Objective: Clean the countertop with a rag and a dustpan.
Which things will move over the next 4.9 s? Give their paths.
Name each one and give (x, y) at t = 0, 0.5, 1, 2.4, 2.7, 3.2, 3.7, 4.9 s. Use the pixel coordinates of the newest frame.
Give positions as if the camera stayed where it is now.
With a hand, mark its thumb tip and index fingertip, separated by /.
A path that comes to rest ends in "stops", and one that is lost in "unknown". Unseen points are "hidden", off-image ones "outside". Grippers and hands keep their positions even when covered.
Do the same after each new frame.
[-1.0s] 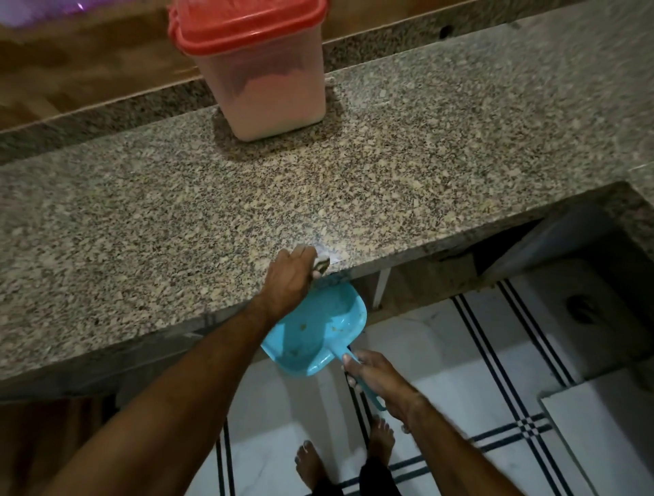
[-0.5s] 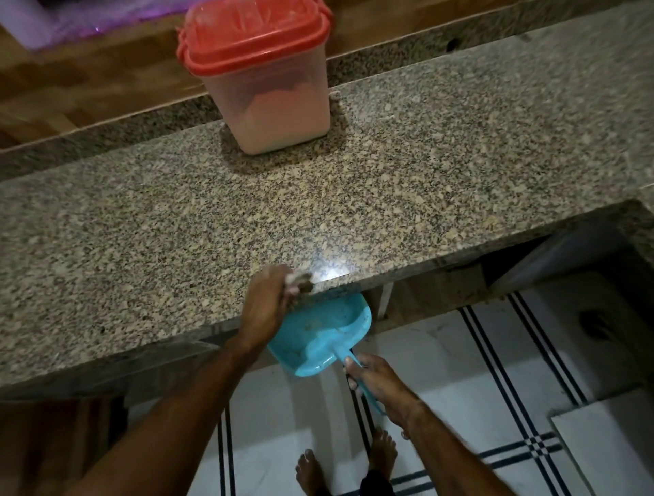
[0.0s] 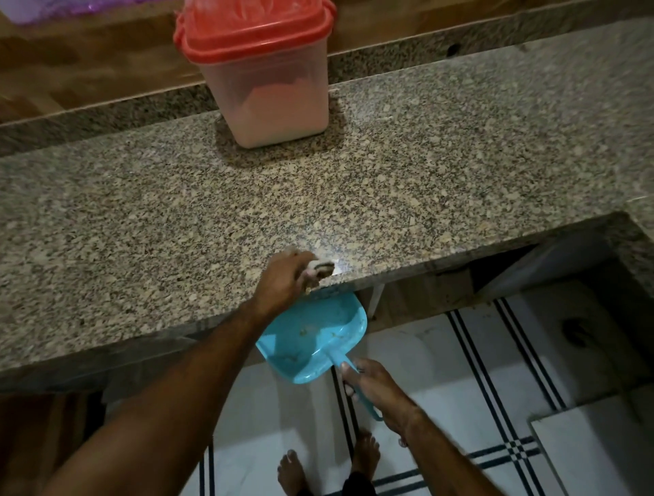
blue plastic dustpan: (315, 340) (323, 344) (323, 347) outside outside outside outside outside
off-white rag: (318, 270) (315, 296) (325, 278) outside outside outside outside outside
left hand: (315, 265)/(316, 264) (311, 305)/(307, 301) (327, 280)/(325, 272) outside outside outside outside outside
right hand: (343, 362)/(340, 375) (345, 372)/(343, 386) (347, 374)/(344, 389) outside outside outside outside outside

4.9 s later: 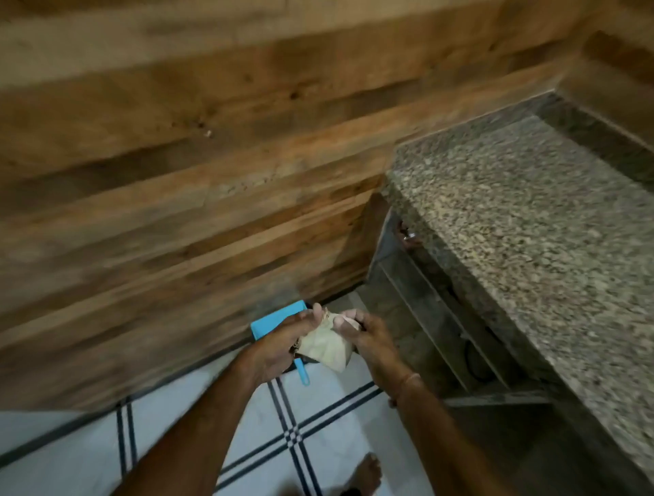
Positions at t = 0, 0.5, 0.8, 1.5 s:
off-white rag: (327, 343) (459, 281) (525, 265) (495, 227)
left hand: (321, 314)/(333, 325) (456, 248)/(449, 251) (518, 254)/(509, 258) (484, 236)/(488, 216)
right hand: (336, 323)/(338, 331) (483, 263)/(461, 264) (558, 260)/(534, 262) (507, 239)/(507, 229)

